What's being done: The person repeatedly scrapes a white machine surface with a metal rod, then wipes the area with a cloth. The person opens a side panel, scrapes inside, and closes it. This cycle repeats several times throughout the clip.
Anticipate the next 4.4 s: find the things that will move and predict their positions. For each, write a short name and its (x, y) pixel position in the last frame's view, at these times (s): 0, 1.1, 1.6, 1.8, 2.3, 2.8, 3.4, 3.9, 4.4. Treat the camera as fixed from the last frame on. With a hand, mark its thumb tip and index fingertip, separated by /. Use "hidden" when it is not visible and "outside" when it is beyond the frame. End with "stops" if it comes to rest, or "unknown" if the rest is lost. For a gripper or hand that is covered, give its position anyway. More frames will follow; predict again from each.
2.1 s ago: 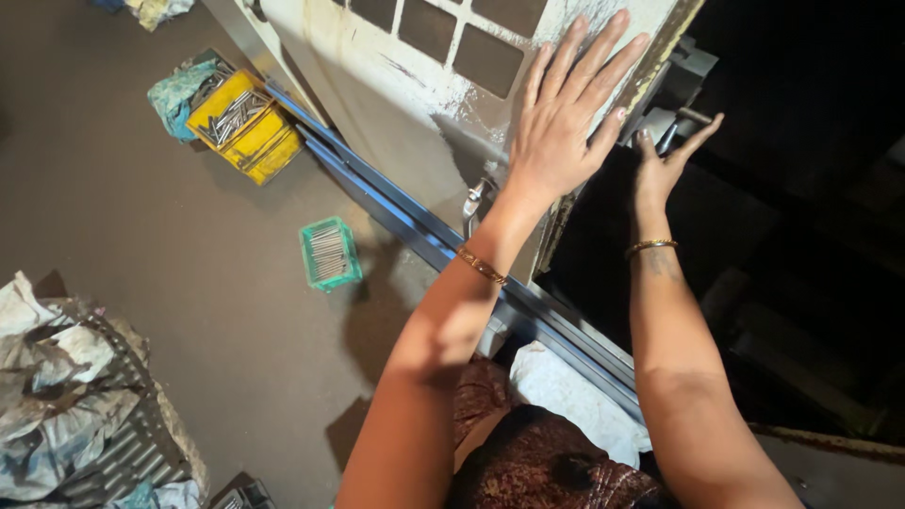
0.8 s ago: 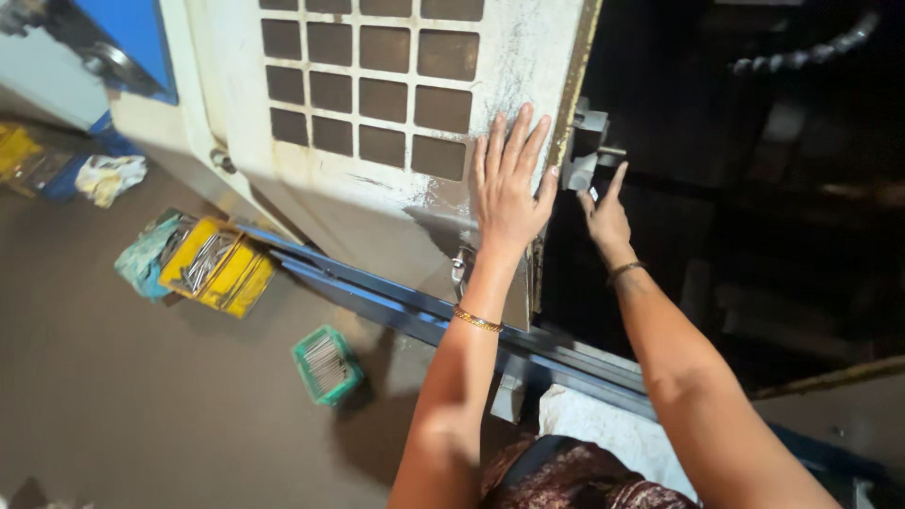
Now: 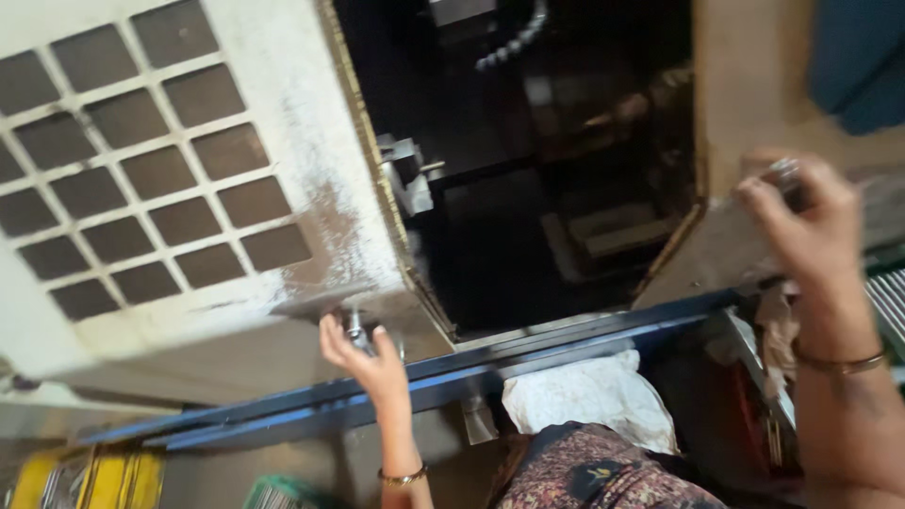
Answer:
white sliding machine door with grid window: (141, 208) (254, 198) (345, 163) (343, 161) (274, 173) stops
steel rod: (782, 173) hidden (654, 315) (666, 319) (682, 359) (722, 385) (821, 427) (761, 390) (713, 398)
small metal gauge: hidden hidden hidden hidden hidden hidden (778, 400) (744, 391) (688, 392)
left hand: (380, 329)/(332, 315) (482, 299)/(450, 285) (571, 281)/(532, 259) (575, 285)/(538, 263) (715, 377)/(689, 347) (725, 376)/(715, 377) (739, 379)/(739, 380) (712, 387)/(712, 382) (683, 372)/(697, 390)
right hand: (752, 190)/(758, 169) outside (661, 330)/(648, 309) (668, 334)/(656, 315) (678, 371)/(668, 350) (710, 392)/(701, 374) (814, 426)/(823, 432) (764, 394)/(756, 372) (722, 412)/(727, 397)

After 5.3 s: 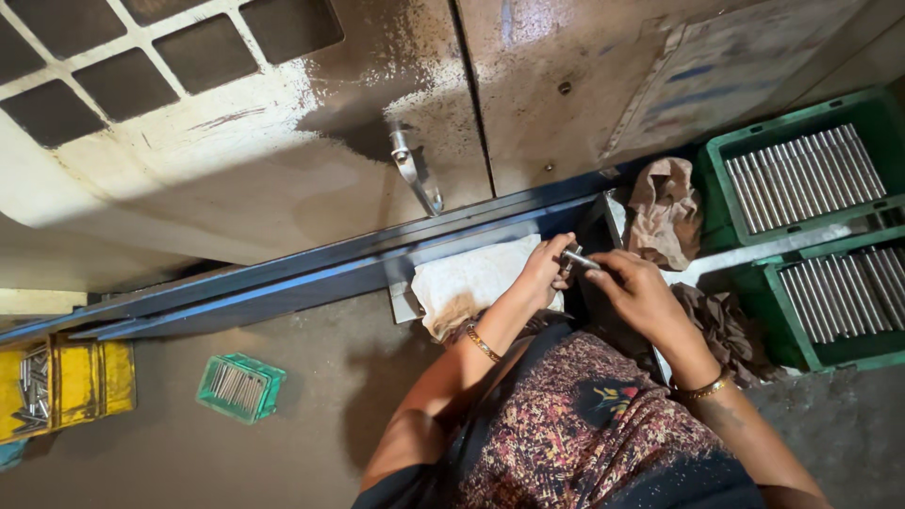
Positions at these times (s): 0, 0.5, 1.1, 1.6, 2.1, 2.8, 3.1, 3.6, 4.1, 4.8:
steel rod: (584, 262) (566, 272) (557, 267) (548, 265) (576, 254) (640, 279) (641, 290) (755, 198) (734, 216) hidden
small metal gauge: (568, 263) (563, 269) (538, 258) (546, 262) (521, 256) hidden hidden hidden hidden hidden
light pinkish-beige rag: (663, 212) (663, 212) (663, 212) (663, 212) (663, 212) (663, 212) (663, 212) (663, 212) (663, 212) (623, 230)
left hand: (569, 235)/(571, 254) (565, 243)/(564, 264) (540, 231)/(541, 252) (547, 231)/(547, 254) (522, 228)/(531, 250) (559, 173)/(570, 161) (566, 74)/(589, 36) (570, 90)/(594, 48) (566, 97)/(589, 53) (572, 91)/(594, 49)
right hand: (589, 275)/(590, 259) (577, 283)/(577, 280) (564, 279)/(564, 263) (553, 278)/(558, 261) (573, 269)/(577, 257) (620, 283)/(635, 277) (624, 290)/(640, 286) (742, 190)/(753, 176) (726, 217)/(763, 179) (617, 225)/(619, 191)

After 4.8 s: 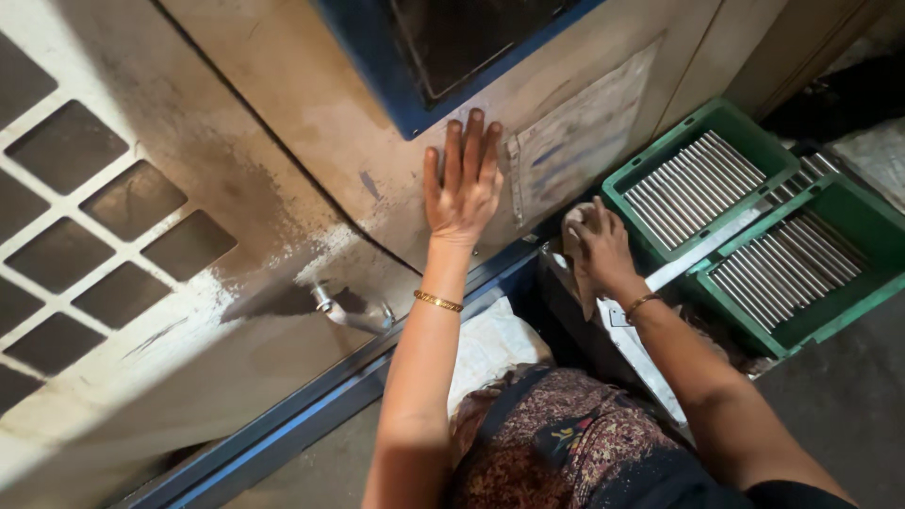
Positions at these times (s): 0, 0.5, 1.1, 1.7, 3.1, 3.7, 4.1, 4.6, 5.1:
light pinkish-beige rag: (581, 252) (596, 237) (581, 252) (560, 258) (607, 286) (565, 243) stops
dark brown rag: (693, 334) (693, 334) (693, 334) (693, 334) (693, 334) (666, 357) (656, 333) (636, 294) (616, 305)
left hand: (488, 157)/(491, 122) (517, 221)/(518, 189) (580, 257)/(591, 243) (565, 254)/(576, 249) (571, 306)/(580, 299) (572, 297)/(584, 292) (602, 310)/(612, 304) (594, 290)/(610, 293) (563, 281)/(591, 285)
right hand: (577, 248)/(567, 219) (627, 209)/(613, 193) (556, 277)/(553, 253) (547, 300)/(558, 282) (637, 222)/(621, 259) (630, 291)/(638, 280) (666, 326)/(667, 317) (738, 280)/(747, 279) (731, 295)/(743, 292)

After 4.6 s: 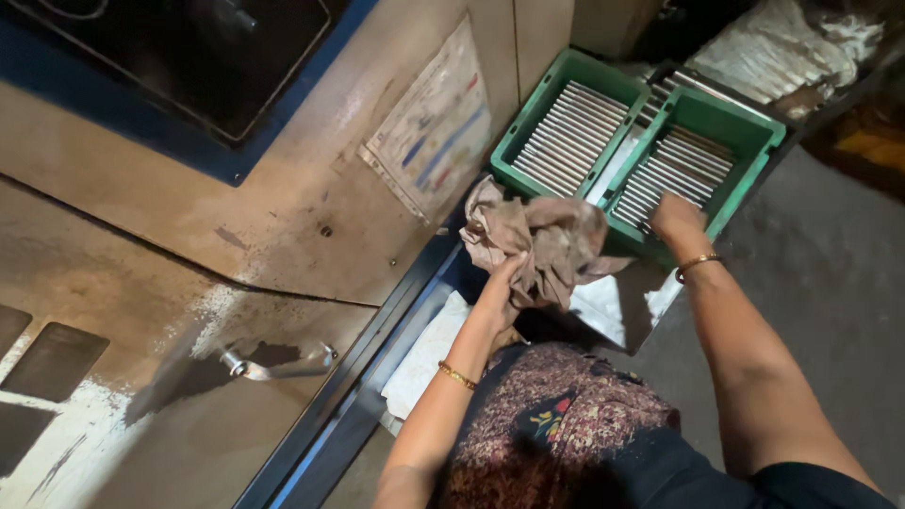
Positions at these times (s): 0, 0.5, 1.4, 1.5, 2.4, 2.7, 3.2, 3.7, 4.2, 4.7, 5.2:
steel rod: hidden hidden hidden hidden (470, 240) (446, 252) (483, 297) (485, 280) (487, 261) (584, 222) (510, 258)
dark brown rag: (549, 247) (532, 264) (522, 270) (524, 270) (493, 270) (465, 281) (372, 292) (460, 303) (491, 310) (489, 299) (508, 302)
left hand: (523, 256)/(539, 254) (491, 258)/(520, 252) (494, 259)/(515, 253) (494, 257)/(507, 247) (491, 251)/(490, 240) (462, 256)/(463, 249) (373, 263)/(382, 261) (470, 275)/(471, 263) (515, 293)/(501, 280) (501, 282)/(495, 266) (530, 277)/(517, 245)
right hand: (646, 203)/(653, 199) (646, 219)/(656, 212) (629, 230)/(638, 233) (628, 229)/(638, 234) (504, 280)/(493, 281) (491, 307)/(487, 295) (508, 308)/(519, 320) (505, 281)/(500, 275) (492, 256)/(483, 269) (607, 158)/(593, 180) (515, 261)/(504, 239)

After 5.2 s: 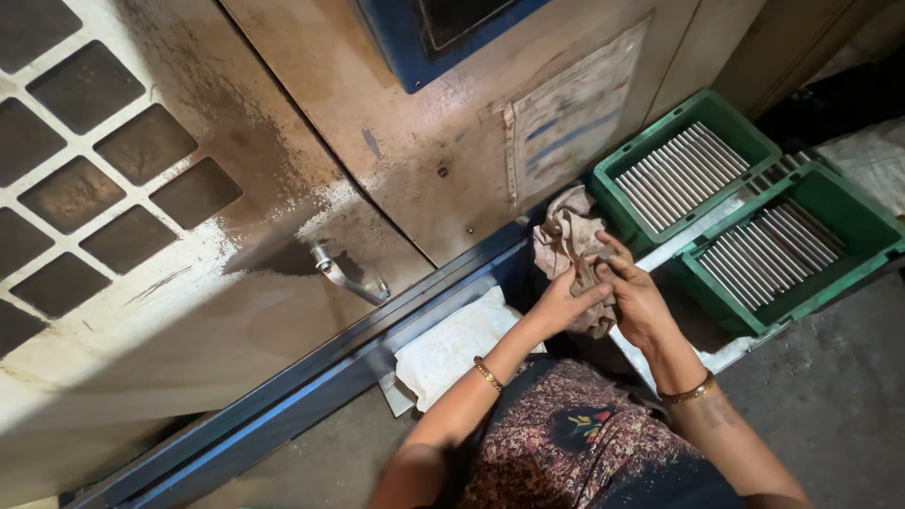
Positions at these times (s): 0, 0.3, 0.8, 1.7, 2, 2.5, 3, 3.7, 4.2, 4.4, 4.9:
steel rod: (594, 263) (641, 259) (632, 289) (611, 270) (562, 260) (503, 275) (456, 228) (353, 155) (393, 137) (404, 135) (423, 127)
dark brown rag: (591, 298) (588, 315) (602, 314) (674, 329) (674, 329) (674, 329) hidden hidden hidden hidden hidden
left hand: (610, 288)/(604, 254) (606, 306)/(606, 293) (580, 274)/(600, 291) (572, 282)/(581, 276) (552, 302)/(556, 278) (511, 295)/(522, 282) (408, 292)/(413, 276) (261, 263)/(252, 243) (236, 220)/(185, 182) (247, 219)/(186, 177) (248, 222)/(185, 178)
right hand: (599, 268)/(595, 244) (679, 232)/(666, 235) (603, 303)/(617, 286) (619, 257)/(628, 220) (575, 239)/(576, 212) (507, 290)/(486, 257) (438, 237)/(421, 230) (309, 161)/(309, 143) (353, 137)/(360, 122) (364, 133)/(364, 115) (389, 119)/(389, 108)

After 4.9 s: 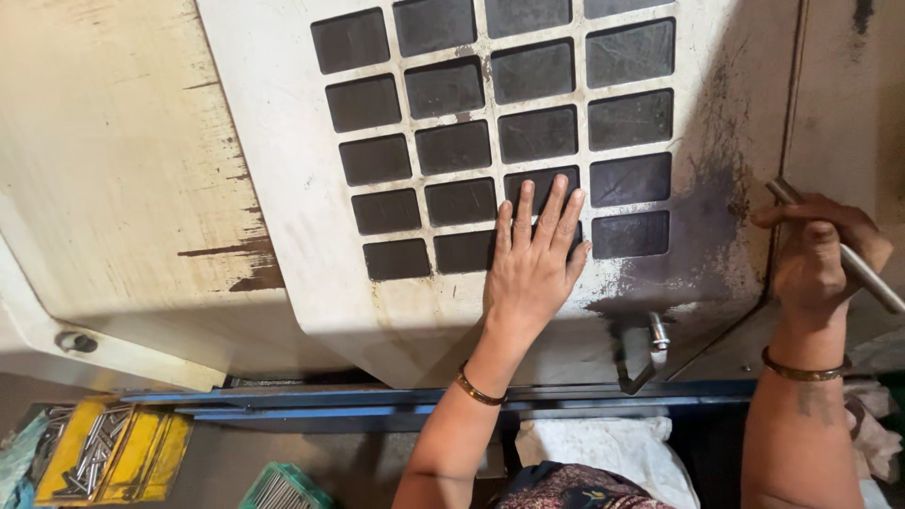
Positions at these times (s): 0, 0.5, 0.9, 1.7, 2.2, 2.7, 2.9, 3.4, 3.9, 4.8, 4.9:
steel rod: (840, 249) (852, 246) (853, 244) (852, 238) (821, 237) (773, 226) (769, 224) (763, 223) (763, 221) (751, 216) (742, 213)
left hand: (587, 245)/(578, 190) (593, 243)/(582, 188) (597, 241)/(588, 186) (597, 242)/(588, 186) (585, 238)/(575, 184) (564, 225)/(553, 173) (559, 223)/(550, 172) (558, 220)/(549, 168) (559, 220)/(548, 171) (552, 215)/(546, 167) (551, 214)/(545, 167)
right hand: (815, 228)/(788, 213) (826, 218)/(797, 207) (827, 215)/(803, 205) (826, 211)/(801, 202) (797, 211)/(763, 206) (741, 203)/(724, 199) (734, 199)/(716, 194) (726, 201)/(711, 196) (726, 200)/(712, 191) (716, 195)/(719, 174) (709, 193)/(718, 173)

